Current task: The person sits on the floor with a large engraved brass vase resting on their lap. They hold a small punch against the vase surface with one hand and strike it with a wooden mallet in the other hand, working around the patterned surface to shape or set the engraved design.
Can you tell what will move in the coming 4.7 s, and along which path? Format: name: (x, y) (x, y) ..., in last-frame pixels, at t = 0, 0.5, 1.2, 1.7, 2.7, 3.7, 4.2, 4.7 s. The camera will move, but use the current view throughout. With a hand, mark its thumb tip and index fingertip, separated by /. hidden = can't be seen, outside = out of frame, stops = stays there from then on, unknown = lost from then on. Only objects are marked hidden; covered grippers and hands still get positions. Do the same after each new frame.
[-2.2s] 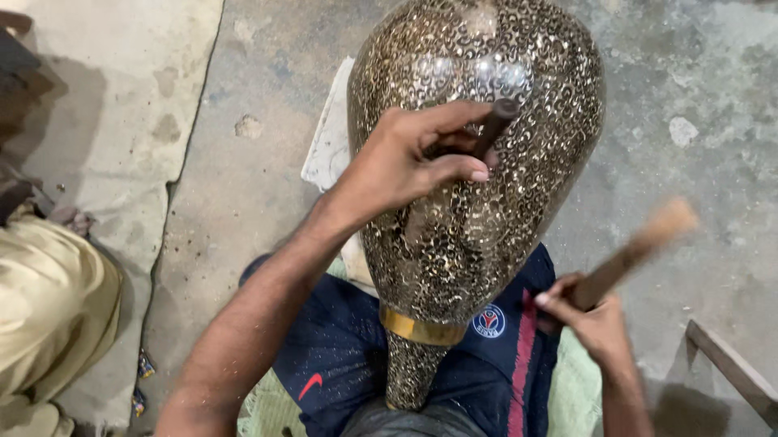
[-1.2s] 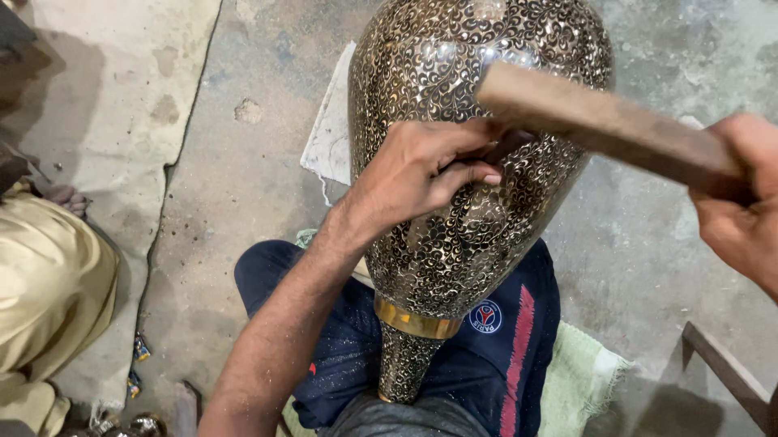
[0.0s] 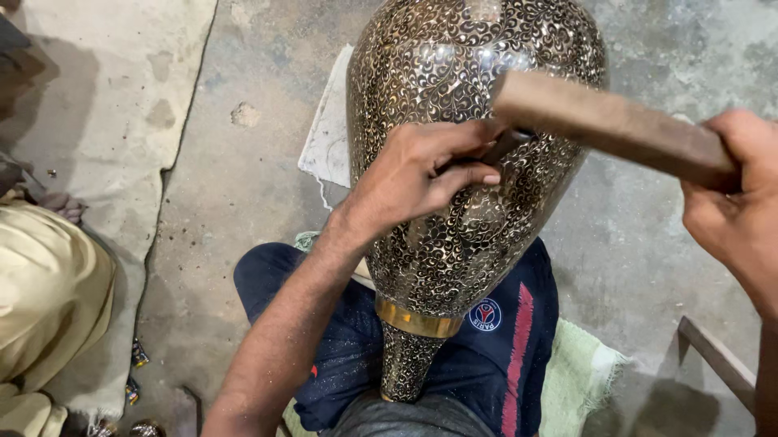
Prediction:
small dark metal punch: (506, 146) (515, 135) (515, 135) (514, 143) (502, 127) (497, 135) (497, 139) (508, 132)
wooden mallet stick: (620, 129) (598, 108) (702, 94) (583, 121) (598, 109) (576, 94) (575, 108) (759, 90)
left hand: (492, 168)/(502, 139) (500, 159)/(516, 117) (498, 159)/(512, 132) (493, 159)/(520, 124) (497, 151)/(503, 105) (472, 150)/(493, 110) (482, 146)/(497, 114) (485, 152)/(505, 112)
right hand: (680, 161)/(691, 158) (679, 155)/(688, 136) (655, 156)/(677, 153) (650, 159)/(662, 160) (653, 164)/(672, 142) (686, 131)/(693, 111) (671, 139)/(667, 108) (651, 140)/(671, 135)

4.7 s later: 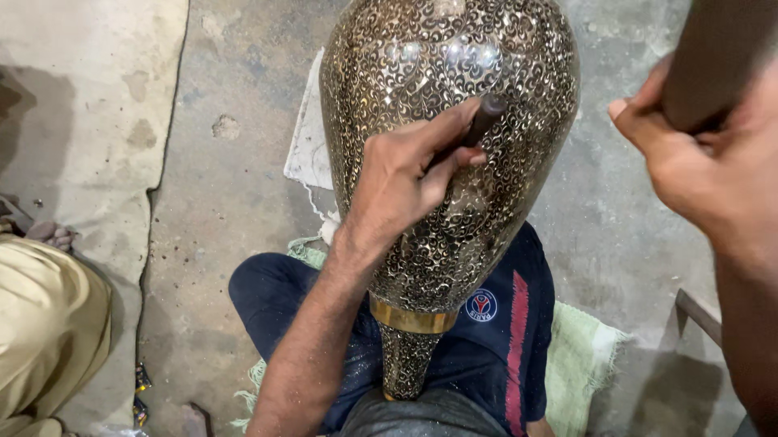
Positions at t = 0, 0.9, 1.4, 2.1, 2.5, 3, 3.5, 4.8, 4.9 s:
small dark metal punch: (481, 123) (485, 130) (492, 132) (502, 110) (503, 108) (506, 109) (509, 113) (251, 96) (289, 83)
wooden mallet stick: (717, 61) (553, 100) (610, 116) (587, 106) (680, 98) (726, 46) (657, 96) (565, 223) (594, 222)
left hand: (461, 144)/(476, 103) (477, 152)/(487, 110) (479, 156)/(493, 113) (493, 136)/(502, 91) (490, 141)/(498, 106) (487, 131)/(506, 97) (493, 143)/(513, 98) (281, 120)/(259, 79) (311, 113)/(295, 68)
right hand: (619, 119)/(637, 112) (617, 137)/(629, 129) (680, 148)/(693, 146) (653, 152)/(662, 123) (628, 121)/(653, 110) (645, 121)/(661, 107) (681, 137)/(695, 130) (536, 249)/(548, 242) (551, 245)/(556, 239)

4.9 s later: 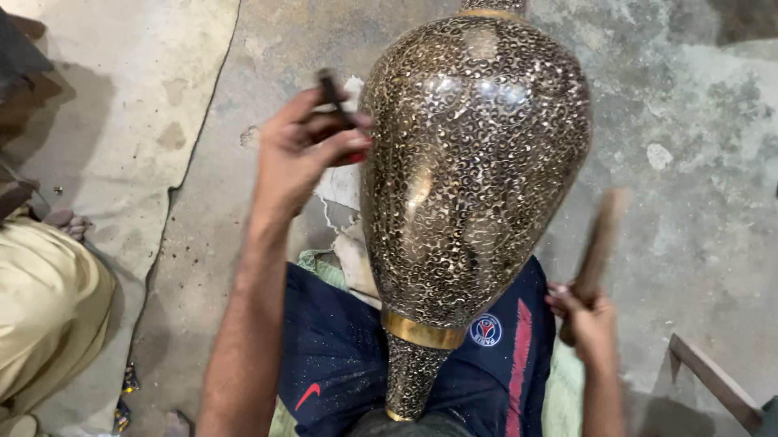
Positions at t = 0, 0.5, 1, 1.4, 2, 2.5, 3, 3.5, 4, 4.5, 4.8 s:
small dark metal punch: (338, 106) (440, 98) (459, 109) (452, 104) (462, 107) (454, 97) (462, 102) (454, 104) (458, 100) (449, 123) (456, 121)
wooden mallet stick: (596, 261) (649, 166) (713, 73) (692, 61) (568, 83) (671, 55) (584, 56) (531, 82) (691, 55) (566, 119) (658, 77)
large engraved brass vase: (468, 178) (463, 179) (456, 175) (451, 171) (458, 172) (454, 168) (458, 172) (455, 170) (455, 170) (462, 176) (465, 176)
left hand: (354, 134)/(344, 94) (449, 122)/(452, 76) (466, 134)/(477, 78) (468, 127)/(482, 60) (464, 132)/(478, 82) (466, 121)/(476, 58) (465, 125)/(475, 72) (463, 118)/(476, 77) (464, 122)/(481, 75) (449, 148)/(456, 106) (450, 152)/(453, 108)
right hand: (554, 279)/(559, 274) (639, 246)/(663, 223) (647, 144)/(663, 143) (655, 134)/(671, 120) (637, 137)/(640, 108) (612, 104)/(619, 95) (580, 107)/(589, 101) (619, 109)/(621, 108) (630, 119)/(624, 100) (607, 185)/(625, 146) (603, 146)/(616, 132)

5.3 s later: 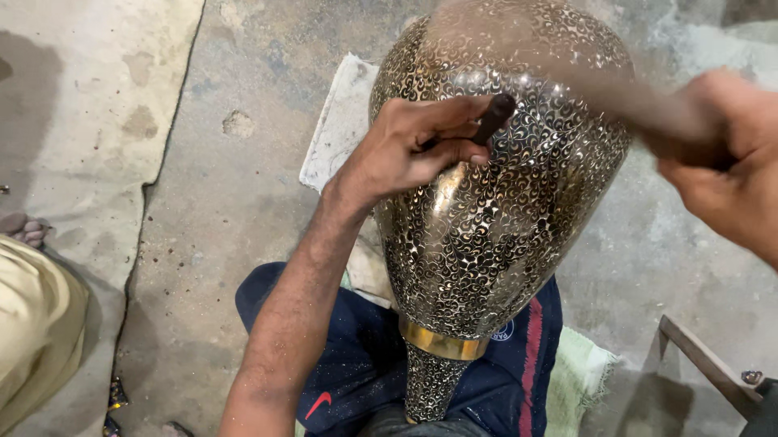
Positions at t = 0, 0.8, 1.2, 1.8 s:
wooden mallet stick: (614, 97) (584, 103) (744, 114) (659, 85)
left hand: (500, 139)/(509, 88) (493, 144)/(516, 111) (490, 154)/(512, 105) (480, 154)/(485, 107)
right hand: (646, 151)/(651, 121) (659, 157)/(676, 146) (655, 162)/(671, 167) (625, 161)/(646, 141)

